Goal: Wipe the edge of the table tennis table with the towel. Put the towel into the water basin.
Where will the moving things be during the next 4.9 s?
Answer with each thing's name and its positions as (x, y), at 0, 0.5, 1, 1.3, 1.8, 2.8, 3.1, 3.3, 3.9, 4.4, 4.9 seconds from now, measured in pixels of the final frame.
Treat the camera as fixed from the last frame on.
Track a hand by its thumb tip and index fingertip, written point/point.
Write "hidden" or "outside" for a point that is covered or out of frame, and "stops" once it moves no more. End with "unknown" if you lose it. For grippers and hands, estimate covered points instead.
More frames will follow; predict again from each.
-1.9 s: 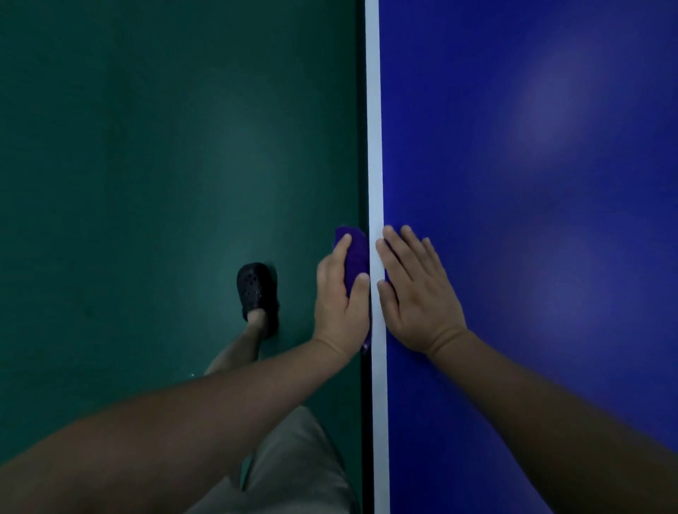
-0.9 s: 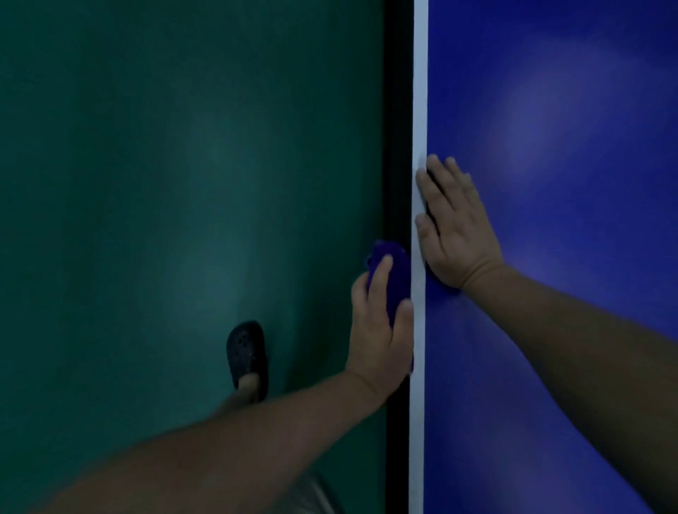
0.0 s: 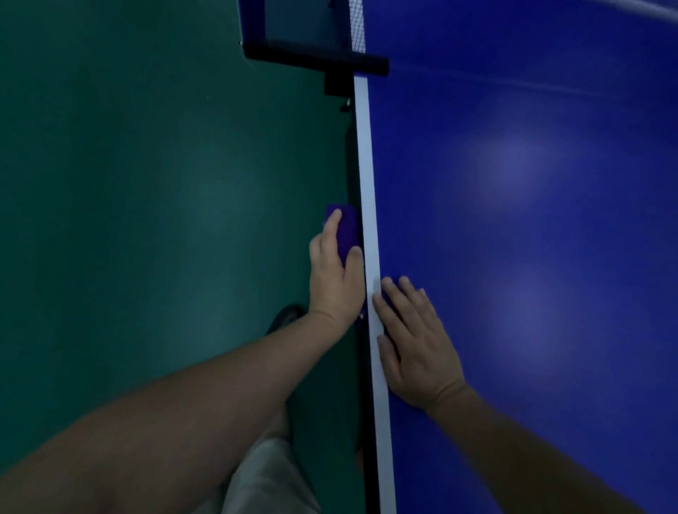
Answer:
purple towel: (346, 238) (344, 151) (341, 114) (342, 147) (344, 251) outside outside outside outside outside outside
left hand: (351, 247)/(337, 212) (348, 160)/(333, 124) (348, 120)/(334, 86) (349, 157)/(337, 117) (352, 262)/(352, 216) outside outside outside outside outside outside
right hand: (384, 329)/(380, 290) (377, 295)/(381, 255) (367, 167)/(371, 142) (374, 168)/(374, 145) (378, 246)/(398, 232) outside outside outside unknown

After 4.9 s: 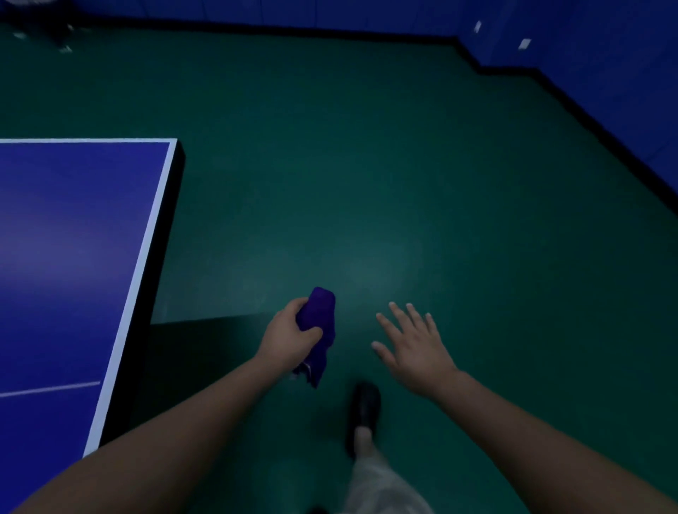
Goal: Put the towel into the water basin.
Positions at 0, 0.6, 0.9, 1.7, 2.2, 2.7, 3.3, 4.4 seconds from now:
purple towel: (319, 325) (238, 143) (209, 91) outside outside outside outside outside
left hand: (316, 332)/(310, 302) (240, 142)/(225, 135) (211, 88)/(196, 86) outside outside outside outside outside
right hand: (374, 342)/(380, 311) (271, 135)/(268, 127) (235, 78)/(233, 76) outside outside outside outside outside

